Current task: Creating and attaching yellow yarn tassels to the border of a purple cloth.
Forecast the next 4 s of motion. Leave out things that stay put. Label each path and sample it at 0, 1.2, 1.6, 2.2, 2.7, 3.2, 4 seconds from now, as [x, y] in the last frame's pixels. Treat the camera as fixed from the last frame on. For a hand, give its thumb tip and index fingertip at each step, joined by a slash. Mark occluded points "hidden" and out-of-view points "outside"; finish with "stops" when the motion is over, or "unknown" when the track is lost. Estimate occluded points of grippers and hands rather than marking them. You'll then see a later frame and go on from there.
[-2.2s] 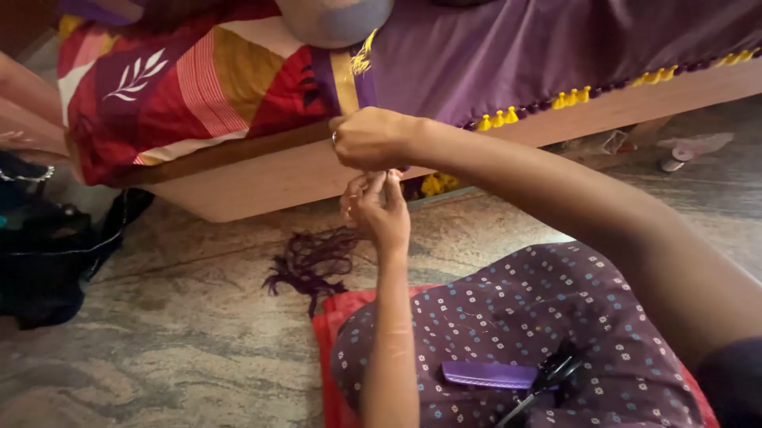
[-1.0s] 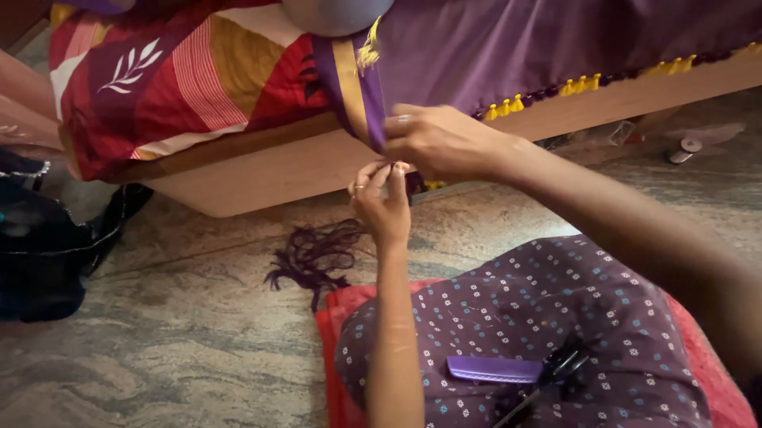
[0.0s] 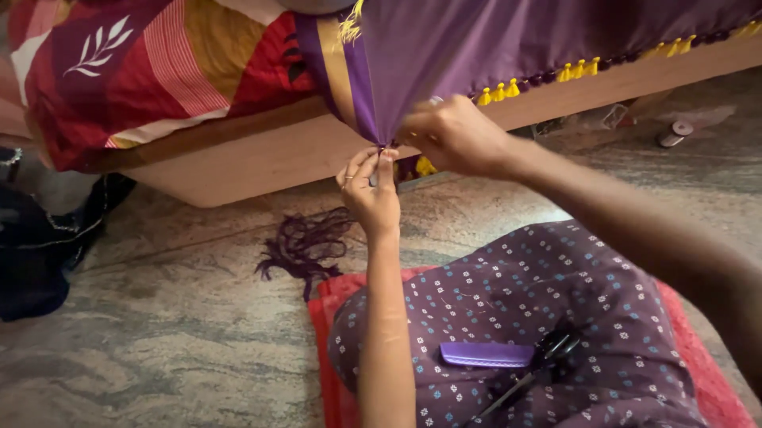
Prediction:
purple yarn bundle for tassels: [402, 169] [389, 172] [385, 183] [389, 172] [402, 163] [397, 167] [404, 178]
purple cloth with tasseled border: [500, 42] [392, 115] [443, 85] [499, 22] [481, 53] [435, 79] [507, 60]
left hand: [389, 156]/[391, 153] [375, 156]/[373, 156] [373, 155]/[375, 160] [383, 150]/[381, 149] [387, 141]/[376, 139] [374, 135]/[371, 136] [390, 153]/[385, 147]
right hand: [410, 136]/[408, 137] [395, 161]/[385, 154] [394, 155]/[386, 147] [396, 121]/[401, 118] [395, 124]/[393, 133] [395, 131]/[394, 135] [405, 153]/[398, 142]

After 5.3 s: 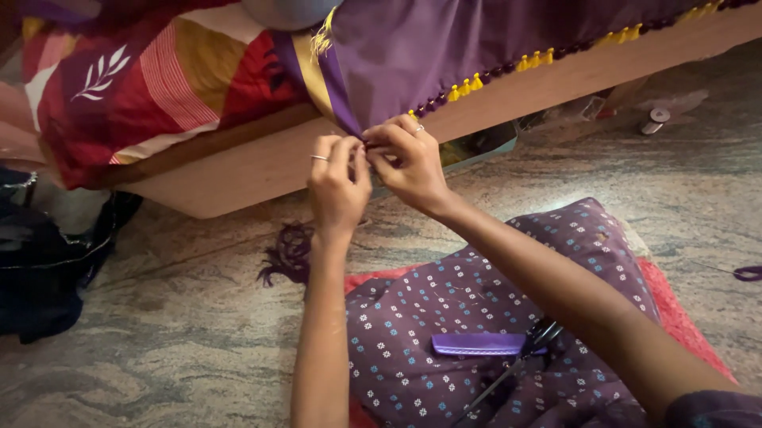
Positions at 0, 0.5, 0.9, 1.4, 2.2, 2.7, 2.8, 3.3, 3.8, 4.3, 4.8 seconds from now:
black-handled scissors: [526, 352] [526, 352] [526, 352] [526, 352] [526, 352] [526, 352] [526, 352] [526, 352] [522, 363] [530, 365] [559, 386]
purple yarn bundle for tassels: [375, 160] [374, 169] [374, 173] [376, 174] [378, 173] [378, 180] [378, 178] [380, 175] [375, 164] stops
purple cloth with tasseled border: [470, 40] [472, 40] [471, 36] [475, 33] [481, 33] [483, 43] [480, 38] [472, 47] [420, 62] [444, 54] [438, 50]
left hand: [360, 148]/[358, 142] [359, 147]/[361, 147] [348, 146]/[348, 152] [358, 144]/[351, 140] [352, 153]/[352, 150] [346, 153]/[348, 154] [347, 148]/[365, 146] [355, 140]/[360, 163] [367, 155]/[345, 147] [353, 153]/[349, 156] [342, 152]/[343, 147]
right hand: [372, 151]/[367, 136] [379, 148]/[378, 145] [377, 154]/[380, 151] [371, 141]/[369, 128] [372, 154]/[370, 145] [379, 141]/[384, 139] [382, 133]/[384, 131] [375, 144]/[377, 138] [552, 328]/[540, 335] [554, 366]/[536, 348] [610, 379]/[601, 379]

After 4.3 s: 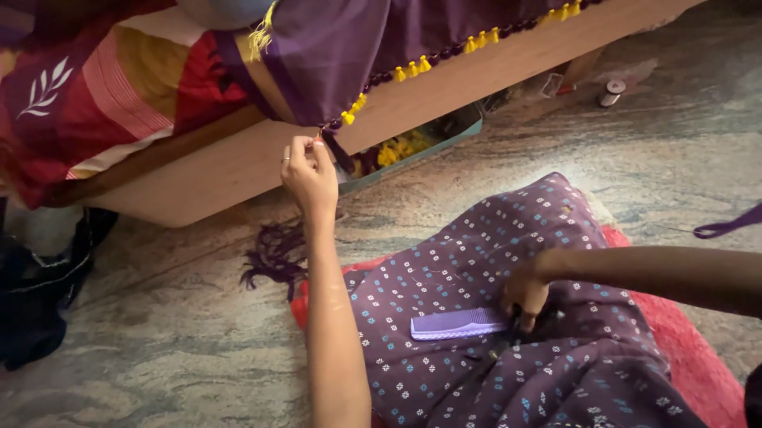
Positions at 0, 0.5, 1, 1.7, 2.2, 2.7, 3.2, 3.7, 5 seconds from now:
black-handled scissors: [506, 333] [534, 349] [537, 315] [398, 183] [401, 181] [442, 184] [444, 137] [427, 142] [502, 355]
purple yarn bundle for tassels: [338, 151] [339, 152] [332, 151] [323, 150] [328, 150] [345, 154] [346, 176] [348, 181] [353, 180]
purple cloth with tasseled border: [399, 33] [392, 29] [413, 26] [415, 27] [415, 16] [440, 7] [434, 12] [440, 19] [368, 30]
left hand: [317, 140]/[313, 144] [306, 140]/[306, 135] [309, 146]/[312, 145] [308, 151]/[310, 152] [311, 151]/[311, 154] [324, 136]/[328, 141] [337, 151]/[351, 154] [339, 154]/[355, 155] [337, 159]/[352, 158]
right hand: [530, 332]/[513, 318] [581, 338]/[574, 339] [568, 338]/[563, 304] [442, 205]/[460, 215] [440, 207]/[458, 213] [481, 212]/[500, 216] [494, 182]/[520, 148] [475, 177]/[505, 144] [580, 362]/[553, 348]

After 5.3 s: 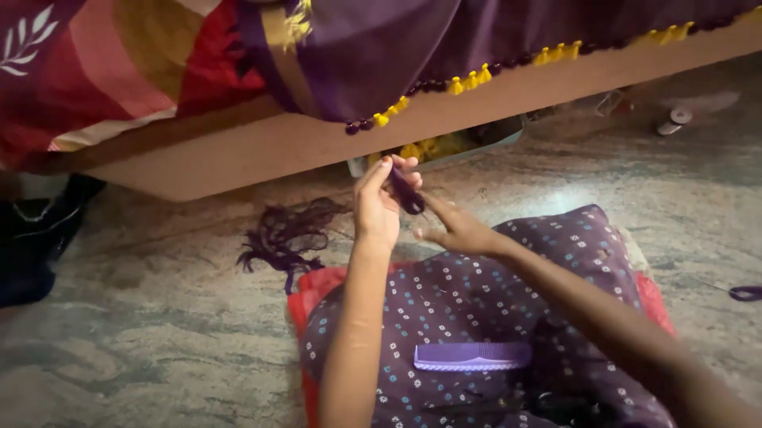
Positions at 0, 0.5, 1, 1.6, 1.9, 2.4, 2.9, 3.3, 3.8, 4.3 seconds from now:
purple yarn bundle for tassels: [405, 190] [504, 241] [469, 199] [416, 179] [401, 161] [384, 193] [382, 166] [389, 190] [381, 193] [396, 179]
purple cloth with tasseled border: [464, 36] [464, 36] [464, 36] outside [491, 1] [481, 7] [483, 11] [479, 14] [483, 20] [487, 16]
thin needle: hidden hidden hidden hidden hidden [336, 125] [338, 126] [344, 125] [359, 127] [363, 123]
left hand: [384, 162]/[397, 162] [374, 173]/[367, 172] [370, 166]/[371, 170] [381, 133]/[367, 110] [383, 136]/[359, 112] [354, 123]/[354, 114] [352, 126]/[353, 120] [354, 125]/[355, 120] [347, 119]/[351, 107] [356, 121]/[348, 119]
right hand: [416, 234]/[416, 194] [538, 264]/[533, 239] [481, 221]/[474, 203] [442, 127]/[432, 123] [418, 125]/[420, 122] [394, 163]/[388, 158] [374, 147]/[369, 145] [372, 143]/[366, 142] [371, 141]/[364, 135] [382, 145]/[378, 144]

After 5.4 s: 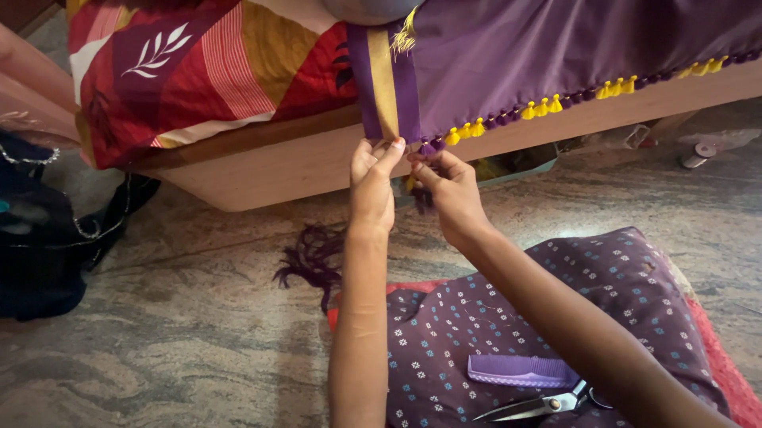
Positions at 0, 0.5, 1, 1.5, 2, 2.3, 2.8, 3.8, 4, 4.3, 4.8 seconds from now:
purple yarn bundle for tassels: [424, 196] [423, 191] [414, 177] [428, 178] [422, 174] [427, 175] [419, 159] [431, 189] [416, 167] [419, 182] [406, 180]
purple cloth with tasseled border: [531, 51] [533, 55] [529, 54] [530, 50] [534, 52] [535, 54] [541, 55] [548, 60] [534, 56] [538, 60] [526, 63]
thin needle: [406, 144] [408, 145] hidden hidden hidden hidden [439, 45] [425, 186] [423, 210] [419, 243] hidden
left hand: [400, 140]/[396, 130] [400, 141]/[394, 128] [399, 141]/[392, 121] [421, 149]/[431, 136] [409, 143]/[422, 129] [415, 146]/[427, 139] [404, 140]/[426, 128] [424, 151]/[408, 161] [413, 154]/[398, 168] [408, 156]/[400, 175] [408, 150]/[417, 154]
right hand: [416, 164]/[411, 159] [413, 159]/[411, 157] [417, 139]/[430, 120] [437, 132]/[437, 126] [418, 109]/[416, 108] [426, 109]/[423, 106] [431, 63]/[428, 65] [444, 245]/[425, 236] [429, 260]/[425, 249] [417, 143]/[409, 160] [415, 176]/[417, 170]

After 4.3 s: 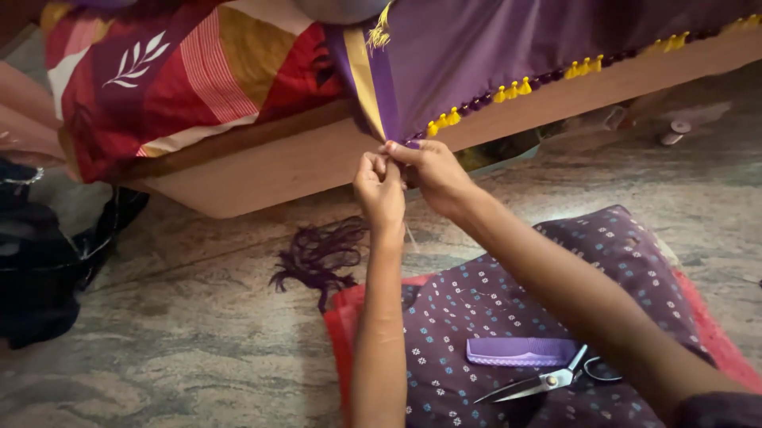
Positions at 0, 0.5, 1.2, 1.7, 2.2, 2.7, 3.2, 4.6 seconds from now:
purple comb: [520, 352] [520, 352] [464, 253] [456, 140] [480, 172] [479, 183] [552, 358] [552, 358]
purple yarn bundle for tassels: [405, 176] [392, 175] [386, 175] [392, 179] [387, 167] [396, 185] [386, 190] [381, 175]
purple cloth with tasseled border: [512, 43] [499, 47] [490, 47] [497, 36] [497, 38] [499, 47] [494, 54] [495, 36]
left hand: [392, 151]/[385, 171] [391, 145]/[400, 148] [377, 141]/[388, 145] [377, 145]/[383, 147] [384, 147]/[388, 160] [385, 151]/[397, 157] [388, 170]/[397, 169] [377, 160]/[381, 156]
right hand: [399, 137]/[393, 154] [400, 170]/[402, 164] [484, 254]/[456, 229] [435, 153]/[419, 142] [443, 154]/[436, 153] [437, 183]/[422, 183] [426, 230]/[417, 225] [368, 58]/[362, 59]

